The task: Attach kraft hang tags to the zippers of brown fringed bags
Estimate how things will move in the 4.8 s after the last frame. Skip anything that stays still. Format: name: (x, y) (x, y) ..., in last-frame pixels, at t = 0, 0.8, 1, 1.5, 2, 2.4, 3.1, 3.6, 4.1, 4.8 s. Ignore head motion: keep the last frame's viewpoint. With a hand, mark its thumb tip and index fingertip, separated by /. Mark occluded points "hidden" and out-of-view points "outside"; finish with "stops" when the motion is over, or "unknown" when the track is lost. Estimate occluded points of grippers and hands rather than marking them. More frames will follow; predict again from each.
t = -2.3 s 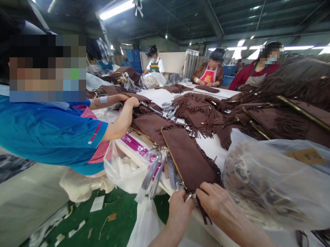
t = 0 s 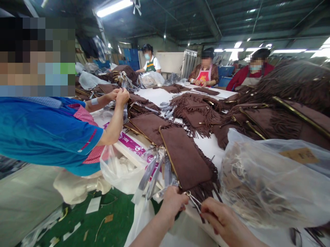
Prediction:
kraft hang tag with string: hidden hidden hidden (203, 232) (202, 222) (201, 227) (200, 223) (201, 223) (200, 223) (198, 222)
left hand: (188, 199)/(190, 199) (191, 207)/(193, 208) (192, 207)/(193, 210) (191, 208)/(192, 210) (186, 221)/(187, 223) (178, 203)/(179, 203) (183, 218)/(183, 219) (183, 222)/(183, 215) (183, 220)/(181, 213) (185, 218)/(181, 223)
right hand: (203, 211)/(204, 221) (206, 228)/(202, 233) (207, 227)/(202, 232) (207, 229)/(202, 229) (197, 213)/(196, 206) (193, 214)/(195, 212) (194, 212)/(195, 211) (196, 210)/(196, 211) (195, 212)/(196, 212) (193, 212)/(193, 211)

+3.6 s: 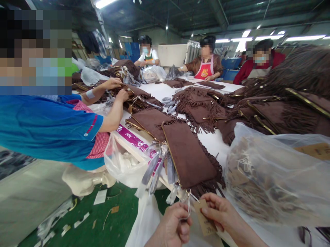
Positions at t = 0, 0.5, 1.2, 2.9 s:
kraft hang tag with string: (205, 218) (204, 218) (202, 218) (187, 206)
left hand: (187, 217)/(187, 210) (186, 215)/(185, 208) (189, 213)/(184, 218) (195, 237)/(196, 221)
right hand: (200, 206)/(200, 206) (199, 207)/(199, 207) (197, 207)/(197, 207) (188, 200)/(191, 202)

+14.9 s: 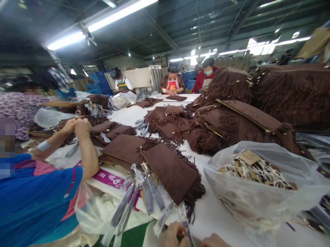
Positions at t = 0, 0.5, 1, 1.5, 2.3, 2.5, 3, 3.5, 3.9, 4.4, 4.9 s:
brown fringed zipper bag: (171, 172) (172, 173) (171, 179) (173, 181) (173, 183) stops
left hand: (185, 234)/(184, 228) (176, 225)/(181, 222) (174, 224)/(170, 226) (178, 223)/(177, 223) (180, 232)/(176, 233) (179, 231)/(176, 233) (177, 228)/(176, 234) (178, 226)/(176, 235) stops

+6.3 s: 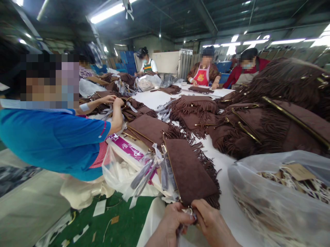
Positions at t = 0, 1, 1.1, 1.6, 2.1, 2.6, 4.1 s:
left hand: (192, 219)/(192, 211) (189, 207)/(191, 212) (188, 207)/(190, 212) (186, 206)/(189, 213) (186, 206)/(188, 211) (190, 204)/(190, 211) (174, 195)/(177, 193)
right hand: (197, 209)/(191, 211) (198, 205)/(193, 209) (197, 204)/(192, 209) (193, 208)/(191, 210) (193, 209)/(189, 204) (193, 209)/(189, 204) (187, 201)/(183, 203)

